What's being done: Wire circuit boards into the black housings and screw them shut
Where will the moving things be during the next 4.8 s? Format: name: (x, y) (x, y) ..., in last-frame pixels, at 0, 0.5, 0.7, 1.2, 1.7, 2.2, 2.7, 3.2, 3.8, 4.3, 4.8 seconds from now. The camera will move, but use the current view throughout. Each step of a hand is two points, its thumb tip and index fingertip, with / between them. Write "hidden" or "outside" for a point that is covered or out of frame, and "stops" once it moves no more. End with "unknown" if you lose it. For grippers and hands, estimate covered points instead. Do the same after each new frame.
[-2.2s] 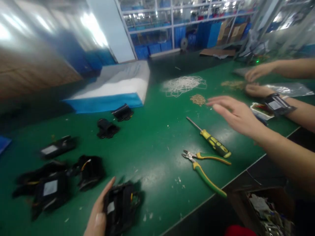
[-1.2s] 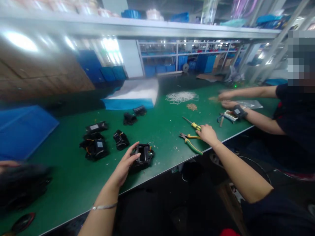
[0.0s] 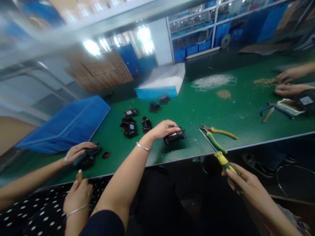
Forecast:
yellow and black screwdriver: (222, 159) (230, 161) (253, 154) (242, 158) (202, 165) (198, 163) (200, 162) (198, 162) (198, 158) stops
left hand: (180, 130)/(178, 132) (181, 124)/(179, 124) (179, 141)/(181, 130) (181, 133)/(181, 119) (177, 125)/(176, 125) (175, 127)/(174, 124) (178, 127)/(176, 128) (176, 127)/(175, 132) stops
right hand: (227, 171)/(222, 170) (238, 168)/(230, 172) (261, 163)/(249, 163) (245, 168)/(237, 165) (208, 173)/(203, 165) (203, 171)/(200, 163) (207, 167)/(199, 160) (202, 168)/(198, 158) (204, 170)/(198, 154) (204, 166)/(198, 154) (201, 166)/(199, 153)

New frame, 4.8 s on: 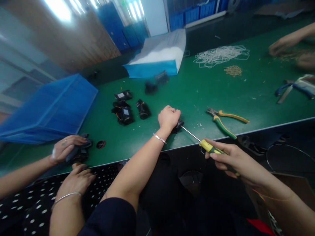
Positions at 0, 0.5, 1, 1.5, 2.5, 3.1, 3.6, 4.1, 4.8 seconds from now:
yellow and black screwdriver: (209, 147) (209, 148) (210, 150) (209, 148) (209, 149) (205, 148) (205, 145) (231, 152) (214, 157)
left hand: (177, 111)/(177, 117) (177, 111)/(177, 116) (177, 111)/(177, 117) (177, 111)/(177, 117) (177, 111)/(177, 117) (177, 111)/(177, 117) (177, 111)/(177, 116) (180, 109)/(179, 117) (173, 112)/(170, 112)
right hand: (211, 154)/(205, 139) (212, 154)/(205, 139) (215, 157)/(207, 142) (214, 154)/(206, 140) (214, 155)/(205, 141) (210, 156)/(203, 139) (215, 155)/(204, 139) (235, 163)/(232, 142) (220, 168)/(211, 150)

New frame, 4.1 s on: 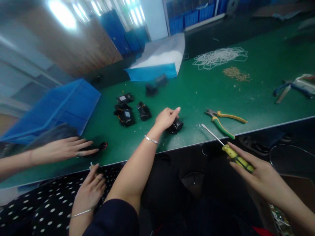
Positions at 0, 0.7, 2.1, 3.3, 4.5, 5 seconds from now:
yellow and black screwdriver: (229, 151) (212, 157) (200, 154) (204, 152) (201, 153) (206, 150)
black plastic housing: (175, 125) (172, 128) stops
left hand: (179, 111)/(178, 118) (172, 114)/(169, 114) (173, 116)/(171, 122) stops
right hand: (234, 162)/(230, 142) (219, 167)/(210, 150) (205, 160)/(199, 146) (215, 161)/(204, 152) (208, 164)/(200, 148) (218, 154)/(207, 146)

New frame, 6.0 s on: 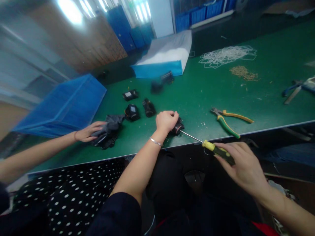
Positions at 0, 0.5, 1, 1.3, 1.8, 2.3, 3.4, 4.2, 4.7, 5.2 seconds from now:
yellow and black screwdriver: (209, 146) (210, 122) (202, 115) stops
black plastic housing: (177, 127) (173, 130) (173, 128) (172, 128) (174, 128) (159, 129) (120, 140) stops
black plastic housing: (149, 108) (149, 108) (149, 108) (149, 108) (149, 108) (149, 108) (149, 108) (149, 108) (149, 108) (157, 113)
left hand: (176, 113)/(174, 119) (175, 118)/(170, 117) (177, 132)/(173, 123) (176, 131)/(173, 123) (177, 132)/(173, 123) (163, 132)/(159, 124) (142, 148)/(135, 139) (144, 148)/(142, 140) (132, 148)/(130, 140) unknown
right hand: (220, 154)/(214, 144) (216, 129)/(219, 119) (189, 143)/(182, 136) (181, 139)/(179, 123) (188, 137)/(184, 128) (186, 129)/(182, 122) (181, 123)/(177, 120) (66, 102)/(79, 100) (190, 126)/(187, 121) (208, 124)/(207, 113)

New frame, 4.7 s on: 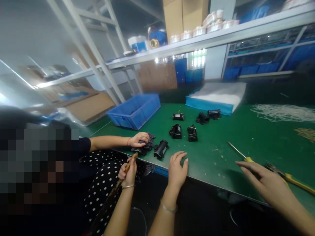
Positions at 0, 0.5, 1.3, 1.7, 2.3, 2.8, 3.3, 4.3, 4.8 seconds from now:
yellow and black screwdriver: (249, 161) (250, 163) (262, 160) (258, 210) (249, 209) (248, 209) (248, 209) (245, 210) (239, 207)
black plastic housing: (192, 133) (200, 140) (214, 154) (212, 155) (216, 157) stops
right hand: (241, 170)/(236, 162) (263, 179)/(263, 165) (278, 177)/(279, 166) (279, 222)/(259, 212) (265, 223)/(253, 211) (264, 220)/(253, 215) (265, 220)/(254, 215) (259, 218)/(249, 221) (252, 215)/(240, 202)

